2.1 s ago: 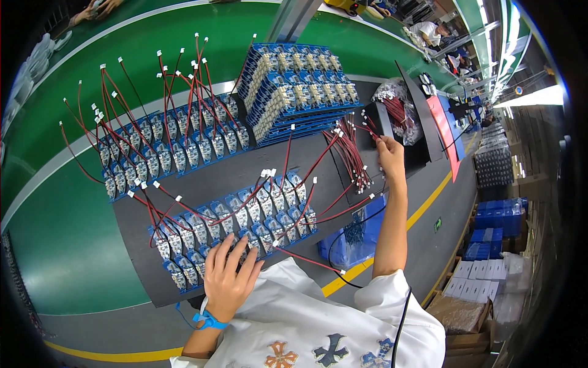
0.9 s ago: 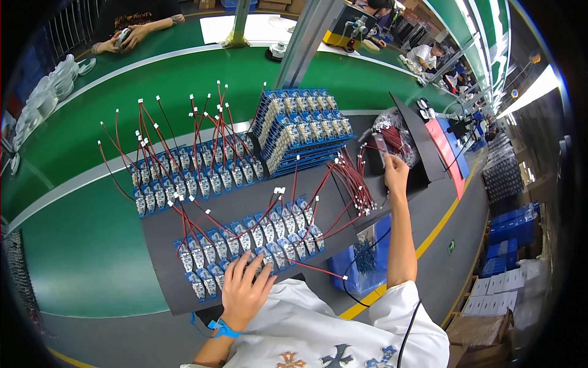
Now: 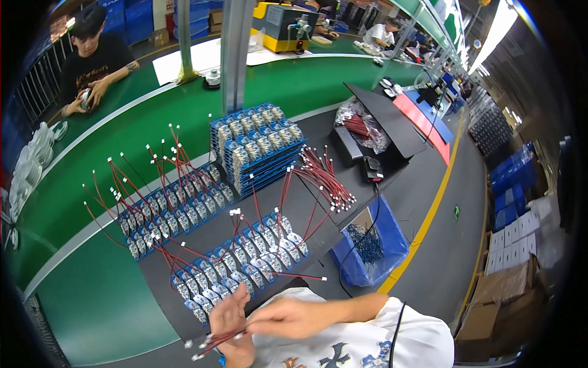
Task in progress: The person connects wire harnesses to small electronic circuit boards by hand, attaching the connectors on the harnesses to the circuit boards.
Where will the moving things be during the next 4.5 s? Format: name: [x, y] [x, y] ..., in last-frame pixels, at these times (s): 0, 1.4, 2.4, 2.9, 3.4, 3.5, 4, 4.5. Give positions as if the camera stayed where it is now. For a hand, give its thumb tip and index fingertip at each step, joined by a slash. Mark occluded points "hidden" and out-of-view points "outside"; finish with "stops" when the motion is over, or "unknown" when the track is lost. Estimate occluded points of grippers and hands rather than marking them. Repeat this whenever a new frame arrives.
bunch of red and black wire harnesses: [223, 338] [206, 325] [240, 320] [238, 323] [240, 321] [240, 320] [246, 317] [232, 332]
red and black wire harness: hidden hidden [265, 295] [284, 263] [282, 258] [280, 260] hidden hidden
left hand: [228, 335]/[236, 307] [217, 313]/[234, 321] [261, 308]/[258, 308] [252, 310]/[254, 310] [254, 310]/[256, 310] [256, 309]/[257, 310] [257, 311]/[266, 311] [233, 313]/[247, 305]
right hand: [259, 324]/[251, 326] [247, 299]/[237, 303] [268, 307]/[263, 301] [269, 275]/[263, 272] [270, 272]/[263, 270] [270, 274]/[265, 273] [254, 298]/[245, 292] [251, 291]/[247, 287]

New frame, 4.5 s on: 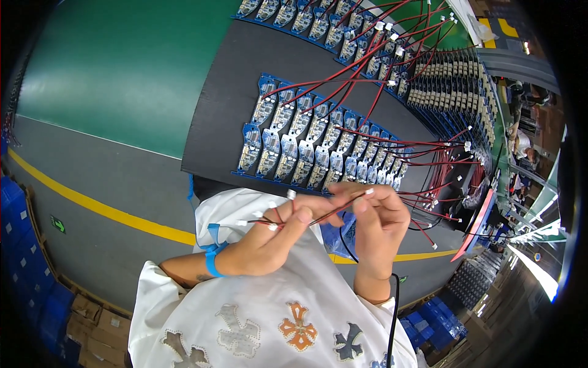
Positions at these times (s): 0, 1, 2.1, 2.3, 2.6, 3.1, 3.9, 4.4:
bunch of red and black wire harnesses: [274, 223] [256, 197] [261, 229] [237, 196] [270, 198] [270, 198] [275, 198] [280, 206]
red and black wire harness: [338, 208] [375, 186] hidden hidden hidden hidden hidden hidden
red and black wire harness: hidden hidden [336, 207] [356, 185] [352, 199] [368, 180] [365, 179] hidden
left hand: [307, 206]/[330, 211] [283, 189]/[305, 202] [305, 209]/[328, 208] [263, 180]/[295, 185] [310, 201]/[309, 203] [310, 210]/[303, 210] [313, 212]/[306, 210] [304, 212]/[315, 210]
right hand: [356, 205]/[357, 197] [350, 186]/[349, 182] [351, 200]/[354, 189] [368, 192]/[373, 185] [329, 206]/[330, 196] [342, 182]/[341, 179] [336, 188]/[332, 181] [299, 208]/[300, 196]

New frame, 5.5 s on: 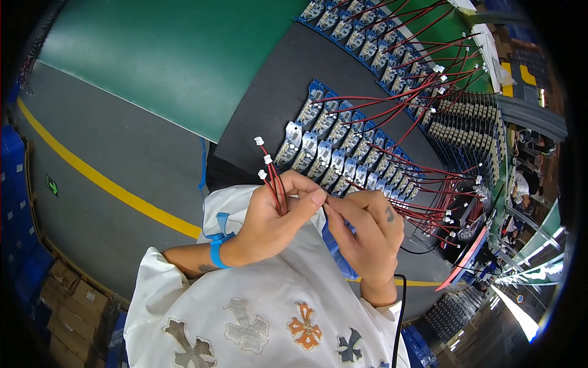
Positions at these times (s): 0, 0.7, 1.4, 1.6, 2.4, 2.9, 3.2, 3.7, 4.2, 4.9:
bunch of red and black wire harnesses: [277, 187] [273, 188] [279, 188] [287, 198] [298, 216] [260, 184] [264, 180] [260, 181] [263, 183] [262, 187]
red and black wire harness: [354, 204] [379, 185] [375, 183] [377, 187] hidden hidden hidden hidden hidden hidden
red and black wire harness: hidden hidden hidden hidden hidden [343, 194] [342, 195] [367, 170] [380, 172] [375, 175]
left hand: [319, 199]/[322, 196] [309, 190]/[316, 196] [313, 195]/[319, 202] [319, 210]/[324, 215] [323, 224]/[328, 232] [284, 182]/[303, 182] [304, 185]/[310, 184] [293, 181]/[304, 188] [296, 185]/[306, 192] [294, 192]/[300, 198]
right hand: [334, 208]/[339, 202] [347, 180]/[347, 174] [340, 186]/[342, 180] [343, 183]/[343, 177] [310, 202]/[307, 191] [334, 200]/[338, 191] [331, 197]/[332, 190] [335, 170]/[336, 165] [333, 181]/[333, 173] [325, 180]/[323, 172]

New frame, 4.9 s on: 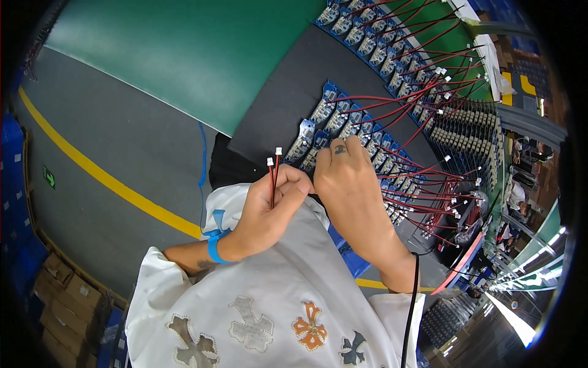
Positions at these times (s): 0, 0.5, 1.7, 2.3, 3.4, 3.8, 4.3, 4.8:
bunch of red and black wire harnesses: [274, 181] [287, 184] [297, 195] [260, 179] [265, 176] [266, 176] [276, 183] [291, 195]
red and black wire harness: [381, 175] [354, 184] [354, 181] hidden hidden hidden hidden hidden
red and black wire harness: hidden hidden hidden [350, 178] [366, 165] [370, 167] [371, 170] hidden
left hand: [306, 187]/[311, 194] [314, 193]/[321, 196] [322, 205]/[328, 211] [277, 178]/[304, 178] [297, 172]/[304, 177] [297, 176]/[304, 178] [307, 191]/[314, 191] [317, 208]/[325, 199]
right hand: [334, 178]/[332, 170] [348, 185]/[349, 171] [355, 180]/[354, 172] [349, 191]/[352, 180] [333, 163]/[333, 156] [333, 165]/[335, 161] [331, 166]/[331, 161] [304, 195]/[300, 178]

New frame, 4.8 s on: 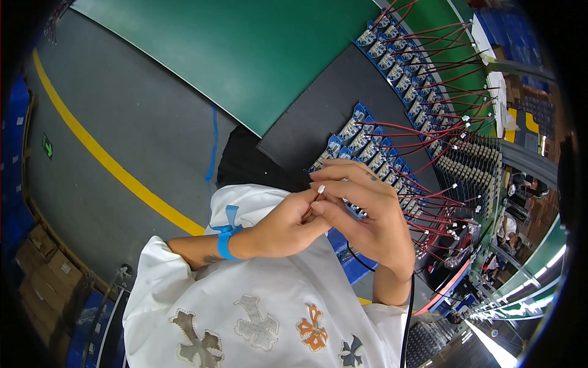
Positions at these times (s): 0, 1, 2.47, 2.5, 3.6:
bunch of red and black wire harnesses: [313, 202] [352, 164] hidden hidden hidden
left hand: [335, 217]/[343, 210] [301, 150]/[307, 146] [318, 187]/[320, 149] [316, 186]/[319, 148] [345, 205]/[359, 203]
right hand: [328, 203]/[327, 187] [353, 165]/[354, 160] [391, 344]/[414, 323] [402, 341]/[426, 319] [405, 227]/[407, 217]

